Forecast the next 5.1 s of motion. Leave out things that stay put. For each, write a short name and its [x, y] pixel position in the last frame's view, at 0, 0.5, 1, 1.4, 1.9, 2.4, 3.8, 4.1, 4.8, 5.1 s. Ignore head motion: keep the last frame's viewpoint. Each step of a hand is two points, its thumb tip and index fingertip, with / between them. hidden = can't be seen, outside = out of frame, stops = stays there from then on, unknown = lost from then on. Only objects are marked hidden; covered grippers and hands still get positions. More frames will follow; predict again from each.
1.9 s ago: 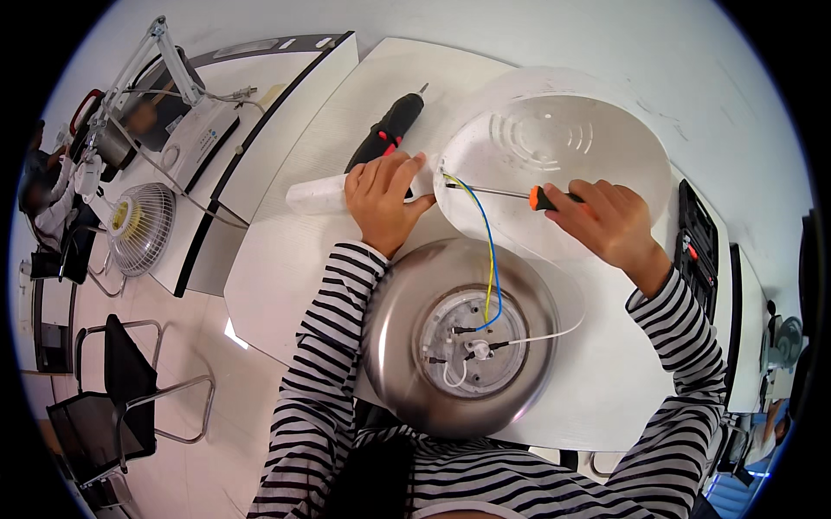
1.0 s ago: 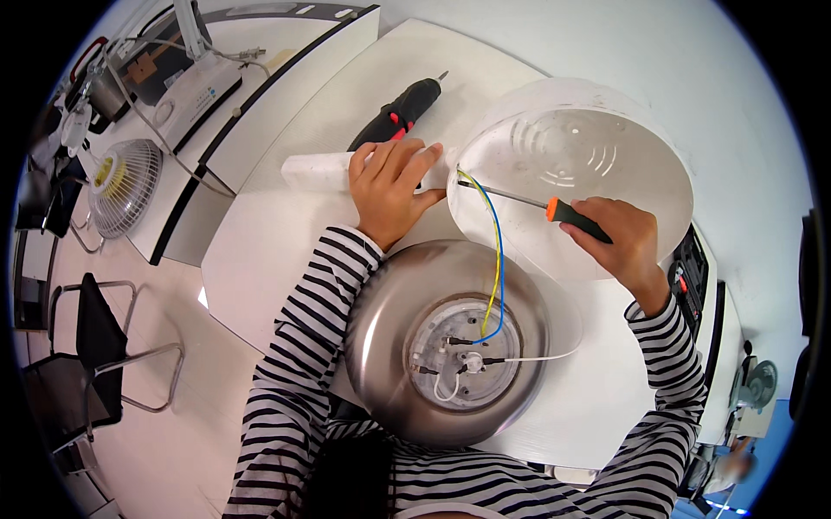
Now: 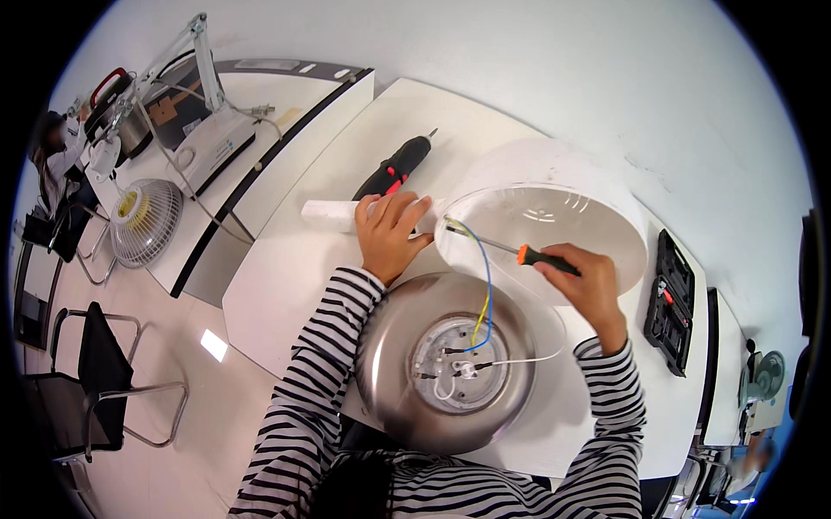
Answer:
orange and dark green screwdriver: [523, 254] [509, 260] [508, 257] [544, 285] [566, 289] [571, 286] [461, 352] [498, 343] [576, 343] [583, 350]
white plastic pot housing with handle: [540, 227] [531, 222] [526, 216] [510, 211] [471, 197] [475, 192] [530, 208] [563, 185] [624, 229] [626, 227]
stainless steel pot with wired heating plate: [445, 362] [445, 362] [445, 362] [445, 362] [445, 362] [445, 362] [451, 364] [485, 360] [537, 363] [542, 366]
left hand: [430, 230]/[426, 200] [422, 226]/[417, 198] [421, 223]/[410, 197] [407, 222]/[396, 194] [396, 222]/[379, 188] [397, 219]/[381, 187] [421, 218]/[414, 182] [448, 208]/[437, 172] [528, 233]/[528, 196] [529, 234]/[526, 199]
right hand: [539, 265]/[547, 253] [530, 276]/[534, 265] [527, 272]/[537, 264] [561, 306]/[573, 293] [581, 309]/[588, 297] [583, 299]/[590, 293] [500, 349]/[491, 341] [531, 344]/[524, 337] [600, 353]/[591, 339] [603, 359]/[593, 342]

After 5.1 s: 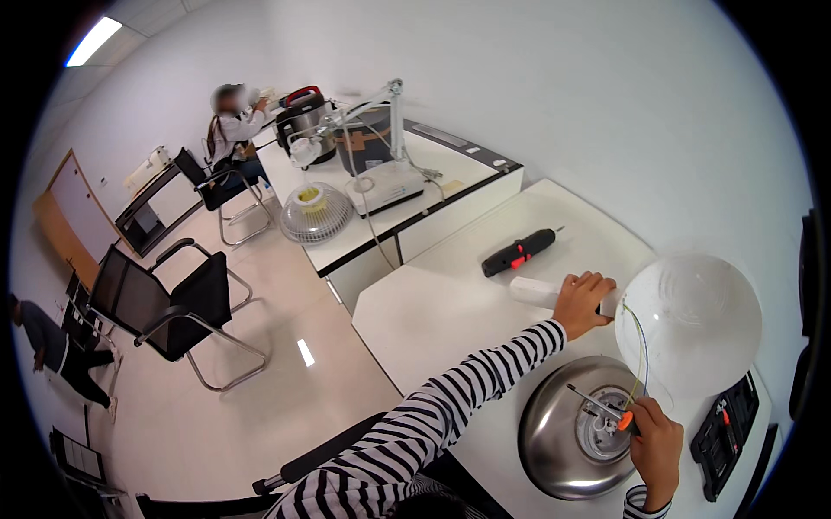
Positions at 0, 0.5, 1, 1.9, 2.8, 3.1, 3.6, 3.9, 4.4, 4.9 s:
orange and dark green screwdriver: [625, 420] [692, 392] [674, 350] [672, 347] [659, 384] [631, 406] [638, 511] [648, 500] [672, 351] [667, 351]
white plastic pot housing with handle: [688, 322] [690, 320] [672, 323] [659, 316] [660, 321] [651, 327] [655, 331] [653, 327] [666, 334] [670, 339]
left hand: [609, 318]/[612, 288] [609, 318]/[612, 286] [605, 315]/[610, 287] [602, 320]/[606, 293] [584, 312]/[588, 289] [586, 316]/[594, 292] [590, 325]/[595, 296] [589, 320]/[594, 290] [596, 331]/[601, 307] [598, 332]/[602, 309]
right hand: [640, 435]/[634, 413] [687, 411]/[698, 389] [677, 372]/[689, 348] [676, 367]/[683, 347] [653, 381]/[664, 363] [621, 431]/[634, 411] [609, 480]/[622, 461] [624, 470]/[639, 449] [677, 371]/[682, 363] [674, 372]/[679, 358]

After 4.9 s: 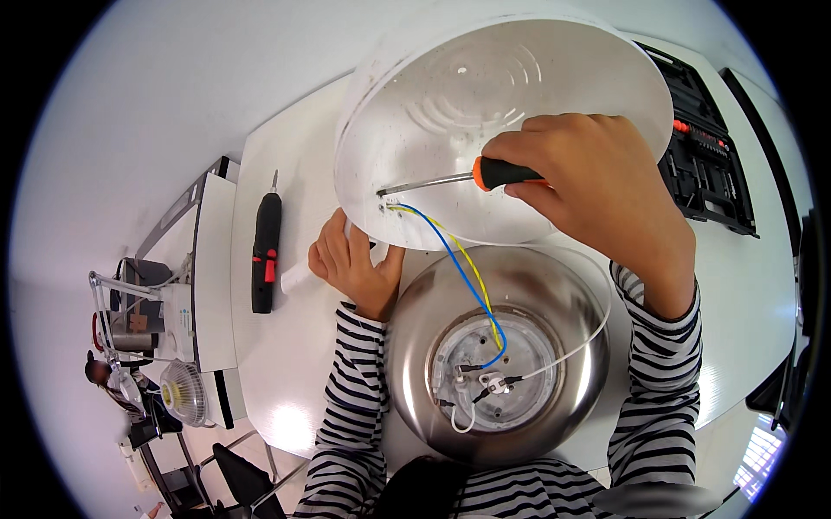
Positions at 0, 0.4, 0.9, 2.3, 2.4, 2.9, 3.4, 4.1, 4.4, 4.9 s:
orange and dark green screwdriver: [479, 174] [484, 171] [474, 153] [517, 145] [525, 149] [482, 134] [466, 142] [473, 142] [473, 145] [466, 136]
white plastic pot housing with handle: [493, 123] [493, 123] [490, 121] [487, 140] [485, 143] [507, 125] [507, 126] [506, 123] [506, 122] [503, 118]
left hand: [396, 226]/[363, 211] [396, 225]/[363, 210] [395, 227]/[367, 211] [408, 230]/[383, 192] [412, 227]/[389, 192] [400, 227]/[376, 197] [396, 227]/[371, 209] stops
right hand: [528, 186]/[513, 159] [529, 182]/[517, 157] [523, 156]/[499, 137] [563, 136]/[558, 91] [576, 147]/[570, 97] [539, 75]/[539, 74] [545, 85]/[530, 68] [561, 82]/[550, 94] [579, 88]/[556, 77] [563, 71]/[546, 64]

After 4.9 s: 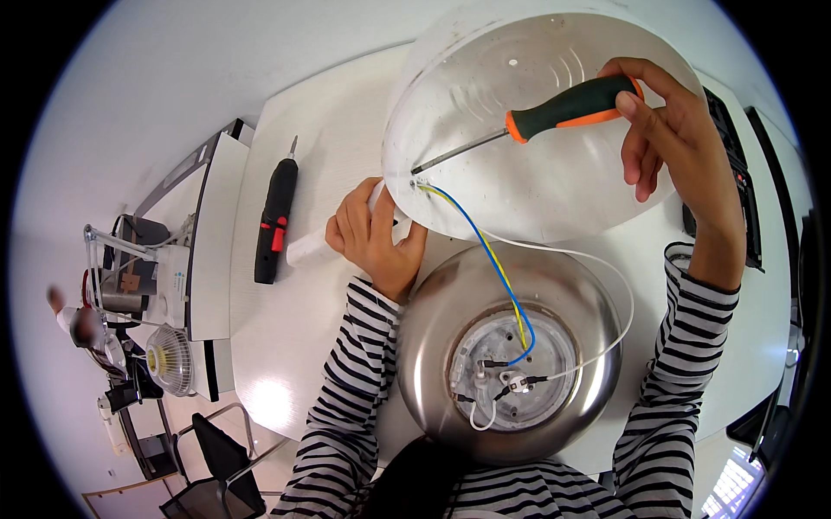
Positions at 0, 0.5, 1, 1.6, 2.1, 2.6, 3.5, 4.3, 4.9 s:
left hand: [417, 204]/[394, 181] [418, 202]/[393, 180] [421, 198]/[395, 175] [421, 198]/[397, 171] [421, 199]/[392, 176] [422, 198]/[393, 175] [425, 197]/[395, 176] [426, 196]/[400, 170] [422, 196]/[401, 163]
right hand: [620, 85]/[600, 74] [613, 76]/[597, 70] [594, 83]/[586, 72] [598, 92]/[594, 78] [588, 96]/[597, 115] [570, 126]/[578, 89] [545, 131]/[594, 113] [546, 145]/[552, 110] [530, 143]/[569, 129]

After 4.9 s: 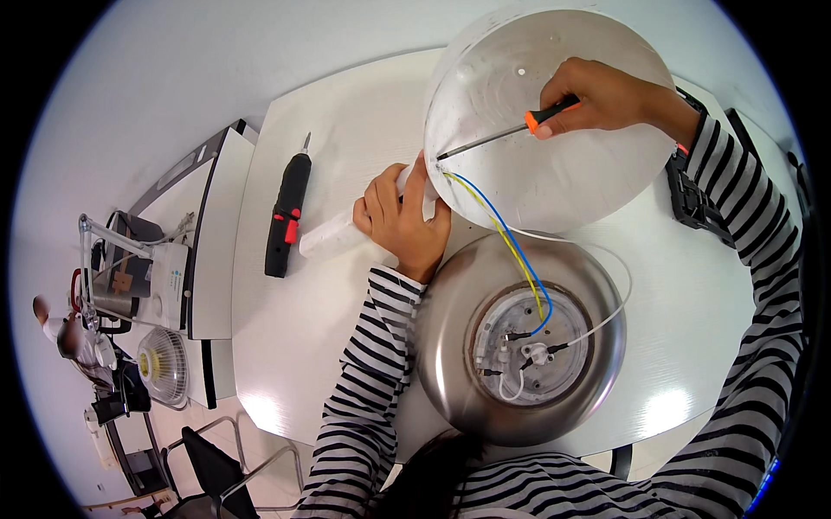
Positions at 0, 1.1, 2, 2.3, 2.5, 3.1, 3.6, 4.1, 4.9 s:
orange and dark green screwdriver: [531, 123] [612, 182] [692, 284] [667, 280] stops
white plastic pot housing with handle: [551, 117] [556, 127] [518, 119] [521, 119] [527, 118] [546, 125] [599, 169] [561, 294] [483, 190]
left hand: [439, 186]/[422, 154] [437, 187]/[420, 161] [415, 182]/[394, 158] [416, 182]/[397, 155] [420, 181]/[401, 153] [419, 187]/[400, 156] [394, 238]/[329, 196] [381, 272]/[355, 249] [361, 274]/[342, 254]
right hand: [541, 136]/[572, 125] [612, 199]/[626, 195] [677, 298]/[688, 279] [700, 221]/[700, 214] [689, 200]/[691, 199] [653, 140]/[646, 119] [705, 204]/[730, 166] [660, 273]/[685, 207] [582, 364]/[584, 292]

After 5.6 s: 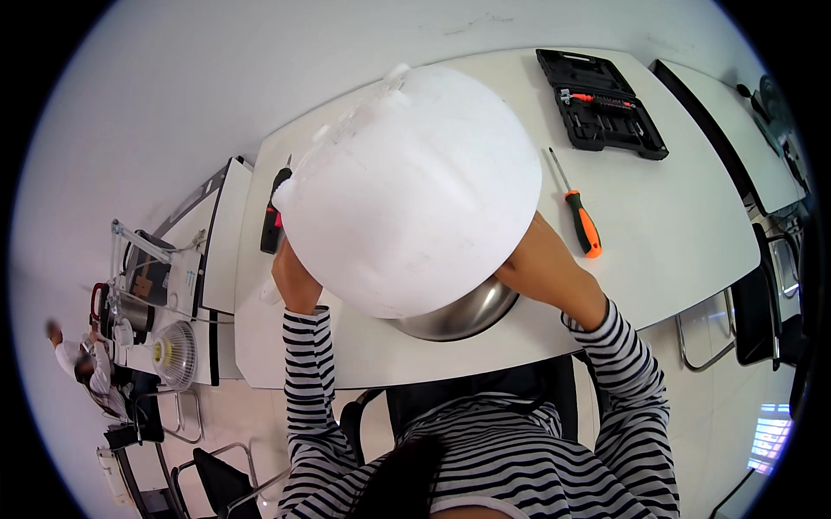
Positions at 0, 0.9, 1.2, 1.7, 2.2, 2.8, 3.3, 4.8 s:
white plastic pot housing with handle: [409, 192] [434, 237] [430, 244] [428, 249] [430, 247] [432, 248] [431, 246] [321, 188]
left hand: [325, 244]/[308, 223] [330, 273]/[325, 249] [329, 288]/[325, 262] [352, 294]/[327, 279] [352, 306]/[327, 287] [355, 306]/[331, 290] [356, 297]/[337, 289] [298, 256]/[285, 238]
right hand: [483, 250]/[474, 220] [531, 228]/[529, 183] [520, 238]/[521, 188] [518, 230]/[537, 195] [527, 252]/[537, 192] [523, 258]/[535, 196] [542, 240]/[554, 209] [551, 205]/[539, 173]

